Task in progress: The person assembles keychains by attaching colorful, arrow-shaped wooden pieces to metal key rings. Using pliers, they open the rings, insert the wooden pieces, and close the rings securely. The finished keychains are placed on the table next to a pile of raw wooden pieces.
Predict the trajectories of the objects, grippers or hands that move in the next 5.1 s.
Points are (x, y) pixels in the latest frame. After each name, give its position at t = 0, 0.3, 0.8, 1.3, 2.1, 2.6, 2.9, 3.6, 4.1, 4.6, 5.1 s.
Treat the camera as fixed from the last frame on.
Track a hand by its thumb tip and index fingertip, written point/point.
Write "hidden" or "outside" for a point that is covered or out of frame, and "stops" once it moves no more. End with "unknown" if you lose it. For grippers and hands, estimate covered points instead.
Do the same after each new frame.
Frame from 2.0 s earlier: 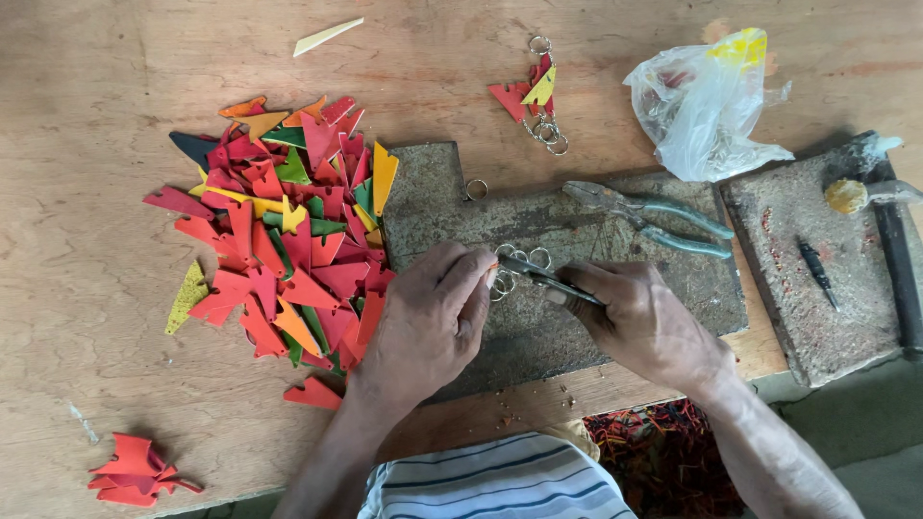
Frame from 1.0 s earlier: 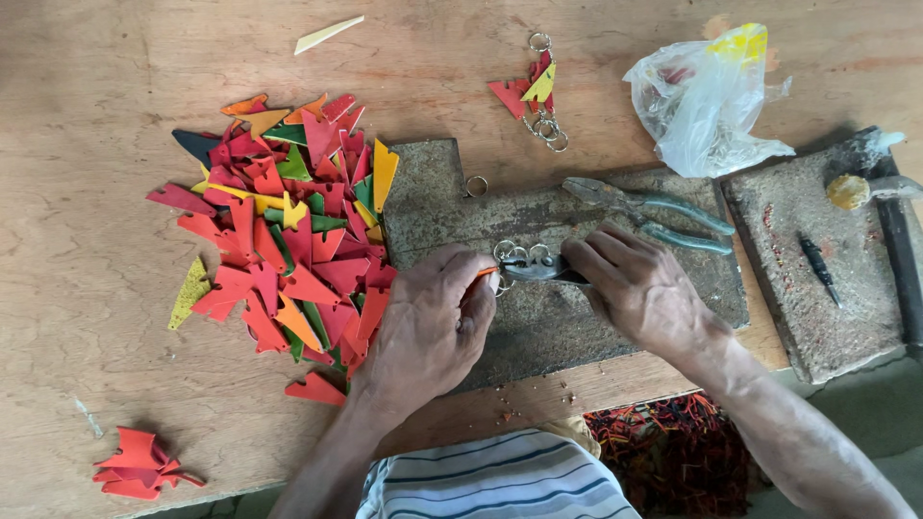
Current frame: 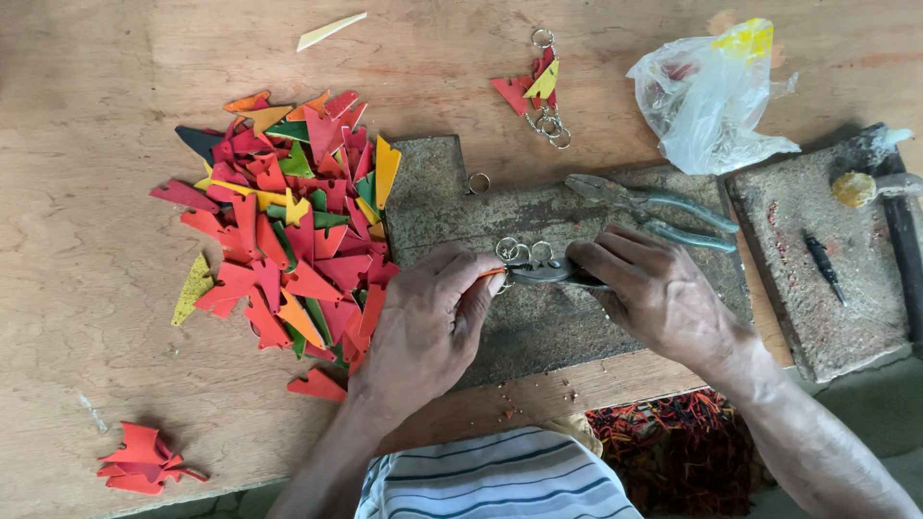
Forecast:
silver metal pliers: (554, 272) (555, 271) (574, 243) (610, 224) (562, 212) (557, 212) (553, 217) (563, 210) (584, 257) (557, 273) (555, 269)
orange arrow-shaped keychain piece with ring: (493, 271) (495, 272) (491, 263) (514, 264) (536, 296) (534, 296) (536, 293) (538, 290) (517, 280) (528, 297) (537, 293)
left hand: (497, 281)/(498, 266) (497, 282)/(498, 268) (490, 274)/(499, 251) (495, 273)/(515, 246) (525, 320)/(529, 294) (527, 308)/(528, 296) (528, 301)/(530, 286) (528, 299)/(533, 284) (507, 288)/(505, 266) (527, 300)/(519, 282) (533, 300)/(527, 282)
right hand: (588, 286)/(576, 253) (592, 279)/(584, 257) (569, 273)/(568, 257) (535, 277)/(555, 262) (562, 304)/(553, 271) (560, 294)/(547, 278) (557, 289)/(553, 267) (559, 291)/(557, 270) (575, 252)/(551, 245) (533, 246)/(546, 220) (532, 251)/(546, 226)

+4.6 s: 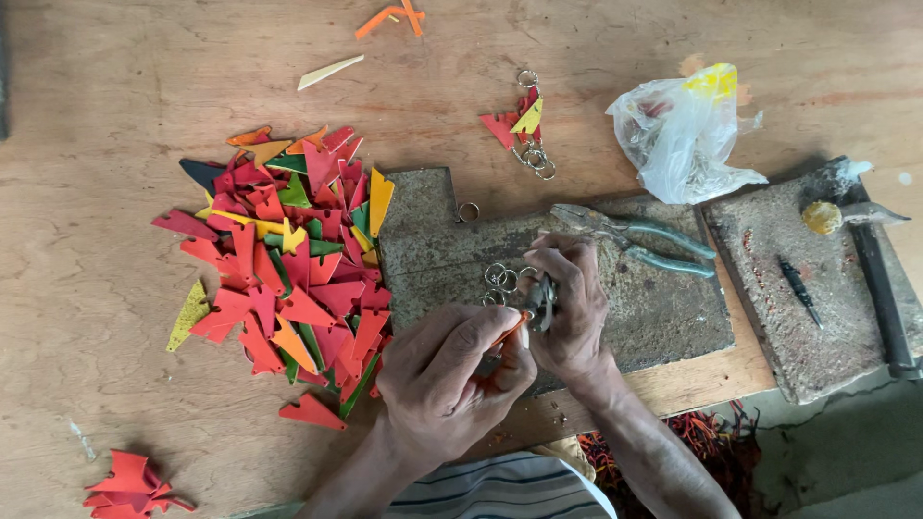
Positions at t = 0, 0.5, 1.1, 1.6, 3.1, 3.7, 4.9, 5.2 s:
silver metal pliers: (545, 300) (543, 297) (543, 307) (535, 301) (535, 298) (551, 255) (532, 297) (528, 295)
orange arrow-shaped keychain piece with ring: (516, 323) (526, 319) (532, 329) (523, 316) (514, 305) (505, 297) (494, 280) (485, 291)
left hand: (516, 326)/(507, 308) (522, 326)/(515, 308) (532, 335)/(526, 314) (522, 320)/(517, 302) (510, 312)/(505, 292) (504, 322)/(500, 302) (490, 290)/(494, 276) (485, 285)/(490, 270)
right hand: (522, 275)/(534, 250) (521, 279)/(533, 256) (513, 282)/(523, 268) (506, 295)/(512, 280) (509, 286)/(500, 272) (525, 300)/(525, 295) (534, 324)/(534, 297) (534, 318)/(534, 293)

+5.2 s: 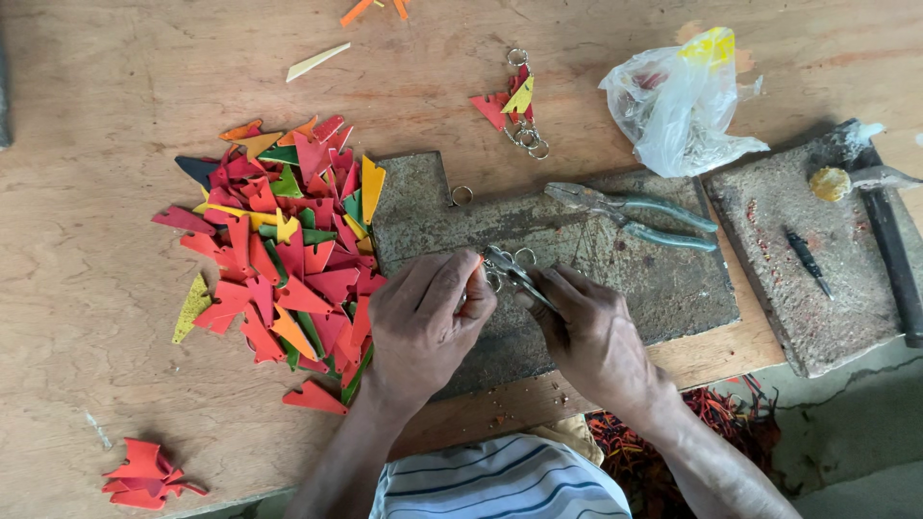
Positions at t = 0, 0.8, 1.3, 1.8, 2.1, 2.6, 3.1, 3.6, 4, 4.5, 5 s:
silver metal pliers: (519, 278) (520, 283) (517, 299) stops
orange arrow-shaped keychain piece with ring: (473, 274) (440, 254) (468, 285) (498, 295) (591, 227) (509, 89) stops
yellow and green keychain: (521, 95) (521, 95) (521, 95) (521, 95) (521, 95) (521, 95) (539, 91) (529, 103) (552, 22) (521, 87) (521, 87)
left hand: (472, 268)/(473, 251) (455, 250)/(445, 232) (491, 275)/(488, 251) (495, 299)/(522, 279) (476, 270)/(476, 234) (472, 269)/(470, 230) (473, 272)/(475, 234) (472, 274)/(474, 237) (469, 276)/(474, 239) (386, 243)/(387, 205) (279, 275)/(301, 204)
right hand: (524, 300)/(523, 276) (520, 303)/(520, 272) (494, 311)/(520, 248) (556, 282)/(545, 271) (569, 154)/(564, 158) (520, 137)/(516, 125) (538, 27)/(525, 34) (541, 41)/(539, 54) outside (535, 195)/(523, 168) (435, 292)/(397, 269)

